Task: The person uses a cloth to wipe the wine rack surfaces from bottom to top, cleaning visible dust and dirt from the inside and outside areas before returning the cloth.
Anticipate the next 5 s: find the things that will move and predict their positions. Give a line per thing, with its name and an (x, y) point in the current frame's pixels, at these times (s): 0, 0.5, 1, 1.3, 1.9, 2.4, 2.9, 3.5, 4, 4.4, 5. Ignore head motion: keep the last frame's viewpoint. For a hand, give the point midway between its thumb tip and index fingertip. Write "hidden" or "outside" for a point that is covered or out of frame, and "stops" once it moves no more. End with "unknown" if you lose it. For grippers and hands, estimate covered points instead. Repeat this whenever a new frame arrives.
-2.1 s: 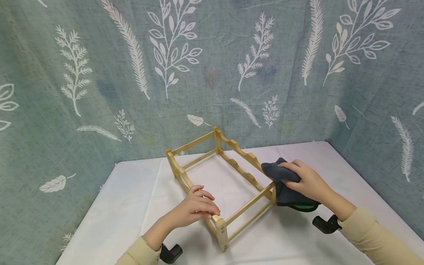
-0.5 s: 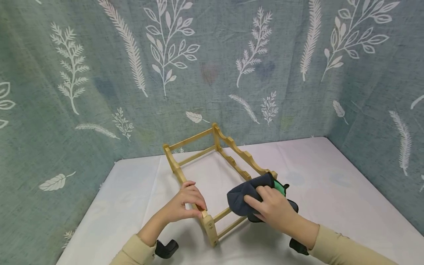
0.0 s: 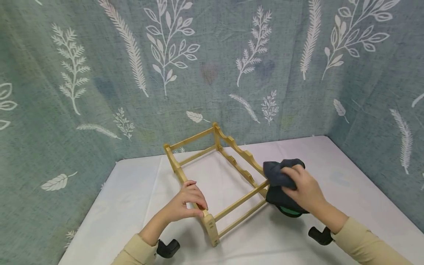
wooden wine rack: (219, 180) (219, 180) (218, 181) (220, 183) (227, 179) stops
dark gray and green cloth: (286, 185) (284, 188) (280, 190) (284, 200) (232, 250) (231, 239) (284, 236) (236, 244) (245, 237) (296, 236) (290, 218)
left hand: (198, 212) (198, 212) (190, 213) (190, 211) (192, 197) stops
right hand: (272, 178) (273, 187) (272, 193) (275, 205) (227, 252) (212, 235) (265, 228) (224, 249) (229, 232) (274, 227) (275, 214)

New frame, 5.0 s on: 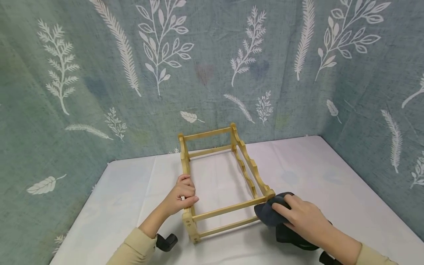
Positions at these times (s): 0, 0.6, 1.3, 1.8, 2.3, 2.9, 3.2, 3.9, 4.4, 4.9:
dark gray and green cloth: (285, 219) (279, 204) (279, 207) (290, 226) (293, 231) (291, 230) (292, 223) (291, 238) (294, 219) (267, 240)
right hand: (269, 215) (265, 206) (271, 214) (271, 227) (265, 218) (268, 209) (271, 202) (264, 218) (271, 200) (244, 222)

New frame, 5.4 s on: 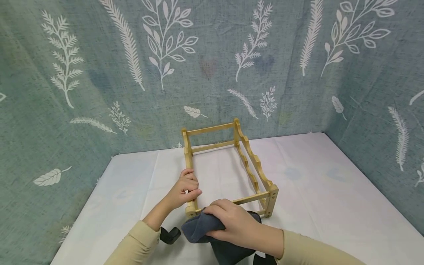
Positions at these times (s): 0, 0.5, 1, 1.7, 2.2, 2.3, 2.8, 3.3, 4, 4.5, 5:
dark gray and green cloth: (222, 234) (249, 224) (281, 217) (203, 231) (219, 239) (220, 239) (231, 231) (280, 218) (233, 152) (214, 163) (214, 163)
right hand: (198, 223) (223, 212) (258, 204) (184, 226) (194, 239) (195, 241) (206, 224) (256, 202) (213, 133) (196, 147) (196, 147)

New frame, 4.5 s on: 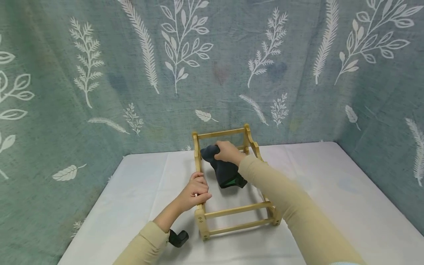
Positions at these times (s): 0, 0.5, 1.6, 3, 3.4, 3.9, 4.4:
wooden wine rack: (233, 180) (231, 183) (234, 191) (237, 192) stops
dark gray and green cloth: (224, 166) (224, 167) (221, 173) (226, 172) (235, 170) (243, 170) (225, 155)
left hand: (199, 197) (198, 204) (199, 213) stops
right hand: (207, 151) (206, 150) (204, 160) (210, 161) (219, 158) (223, 157) (205, 147)

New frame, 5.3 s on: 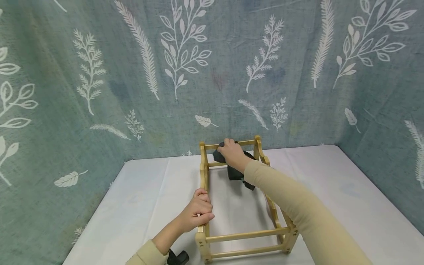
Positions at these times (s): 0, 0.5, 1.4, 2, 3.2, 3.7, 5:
wooden wine rack: (240, 197) (240, 196) (240, 196) (241, 197) (241, 195) (237, 192) (245, 182)
dark gray and green cloth: (233, 160) (243, 157) (259, 147) (280, 147) (276, 162) (288, 167) (309, 194)
left hand: (201, 218) (201, 217) (201, 217) (201, 217) (209, 234) (189, 217) (185, 169)
right hand: (215, 152) (222, 149) (242, 130) (262, 131) (255, 151) (265, 155) (288, 173)

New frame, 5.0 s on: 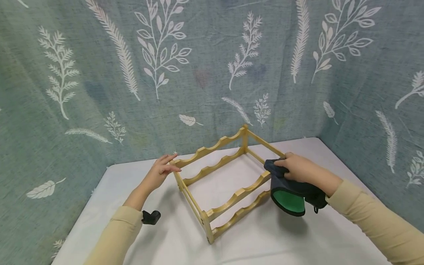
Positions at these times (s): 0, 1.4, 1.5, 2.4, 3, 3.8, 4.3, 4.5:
wooden wine rack: (230, 180) (235, 166) stops
dark gray and green cloth: (291, 187) (305, 179) (304, 180) (237, 217) (216, 215) (217, 217) (217, 213) (214, 214)
left hand: (170, 170) (182, 181) stops
right hand: (271, 168) (284, 158) (284, 158) (220, 205) (196, 217) (197, 225) (196, 218) (192, 218)

